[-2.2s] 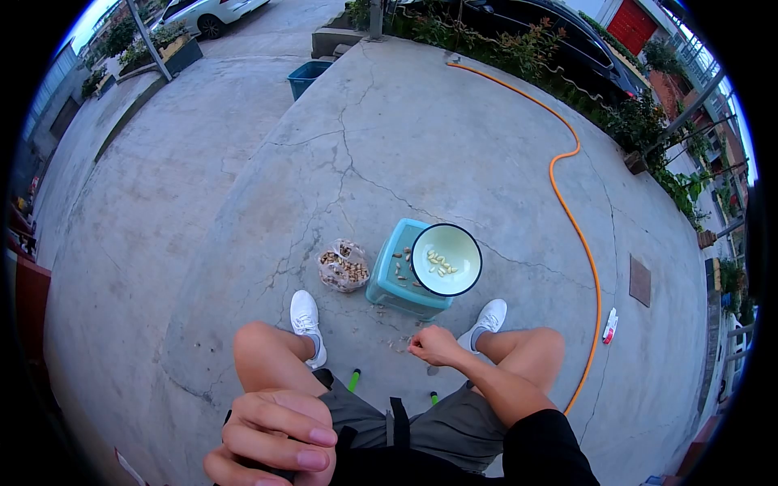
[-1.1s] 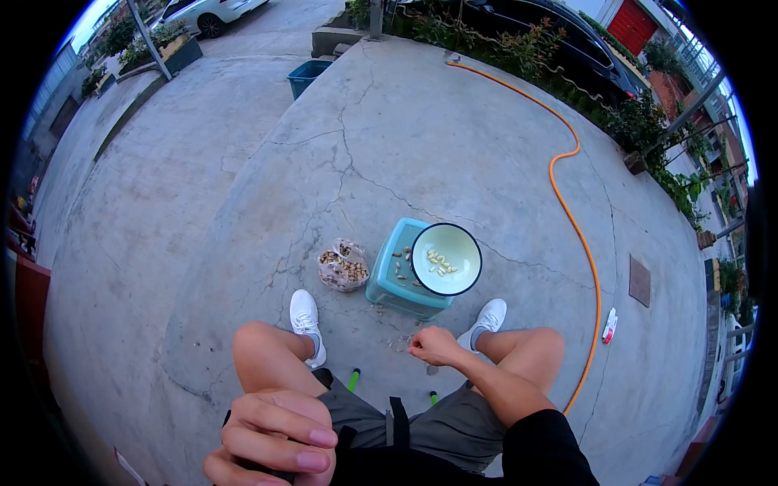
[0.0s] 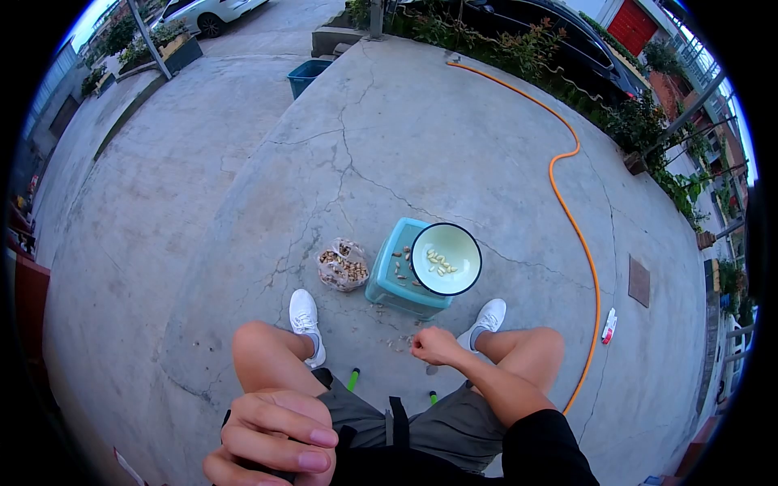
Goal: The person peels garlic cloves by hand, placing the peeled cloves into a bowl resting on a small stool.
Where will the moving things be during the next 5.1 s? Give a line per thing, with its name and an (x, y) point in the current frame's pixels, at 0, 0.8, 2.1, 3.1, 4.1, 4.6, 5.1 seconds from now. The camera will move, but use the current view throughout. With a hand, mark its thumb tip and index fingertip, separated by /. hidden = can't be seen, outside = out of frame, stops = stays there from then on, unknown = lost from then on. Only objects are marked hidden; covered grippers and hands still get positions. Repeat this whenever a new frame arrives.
small black handheld device: (264, 468) (264, 468) (260, 475) (276, 471) stops
right hand: (414, 347)/(419, 347) (418, 347)/(421, 347) (414, 349)/(417, 347) (412, 327)/(409, 322) (424, 308)/(436, 306) (413, 368)/(423, 357) (409, 347)/(418, 337)

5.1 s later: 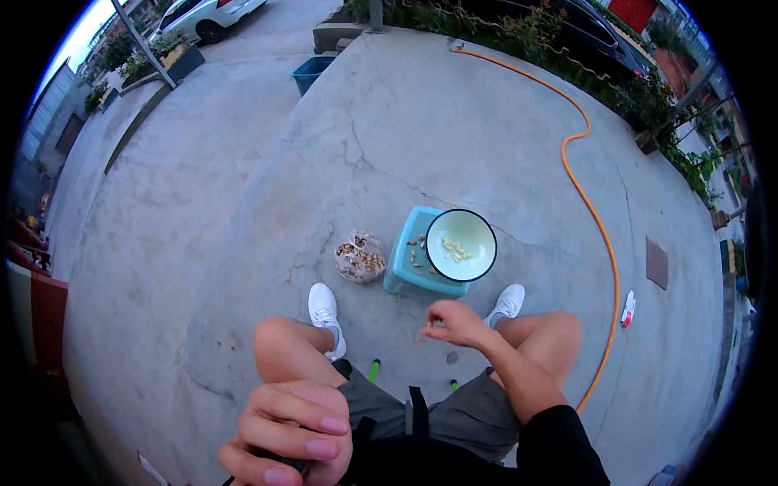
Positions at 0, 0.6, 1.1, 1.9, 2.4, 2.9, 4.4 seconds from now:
right hand: (426, 335)/(435, 325) (422, 337)/(433, 325) (429, 350)/(441, 340) (428, 352)/(439, 340) (429, 353)/(440, 341) (429, 353)/(440, 341) (434, 349)/(446, 338)

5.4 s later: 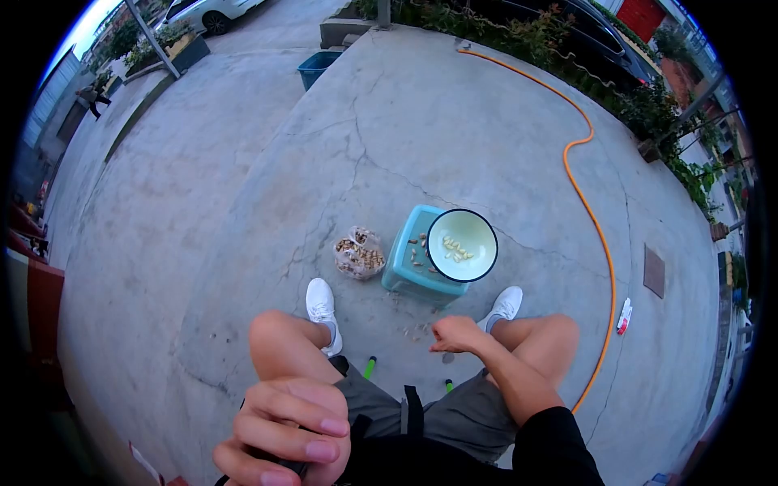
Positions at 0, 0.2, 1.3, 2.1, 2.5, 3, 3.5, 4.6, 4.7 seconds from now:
small black handheld device: (281, 462) (281, 462) hidden (335, 450) (331, 452) (314, 455) (314, 455) (274, 457) (274, 457)
left hand: outside outside outside outside/(294, 461) outside/(292, 460) outside/(295, 484) outside/(302, 465) outside/(274, 472) outside/(270, 474)

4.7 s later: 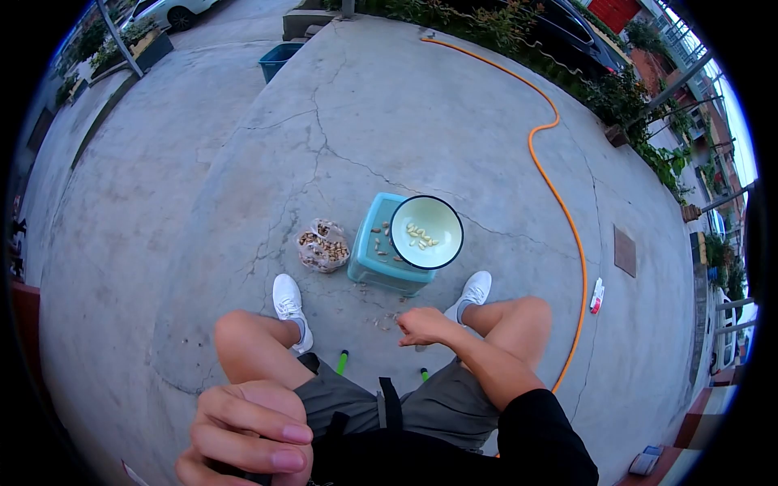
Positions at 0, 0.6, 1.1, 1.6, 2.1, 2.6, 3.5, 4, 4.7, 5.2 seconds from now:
small black handheld device: (241, 473) (242, 472) (242, 472) (242, 472) (245, 470) (246, 470) (246, 470) (245, 470) (212, 386) (298, 445)
left hand: outside outside outside outside outside outside outside outside/(238, 485) (236, 473)/(184, 450) outside
right hand: (401, 342)/(411, 331) (401, 342)/(411, 330) (403, 340)/(414, 329) (404, 339)/(413, 327) (405, 339)/(414, 327) (405, 339)/(415, 326) (404, 339)/(415, 328) (404, 339)/(409, 329) outside outside

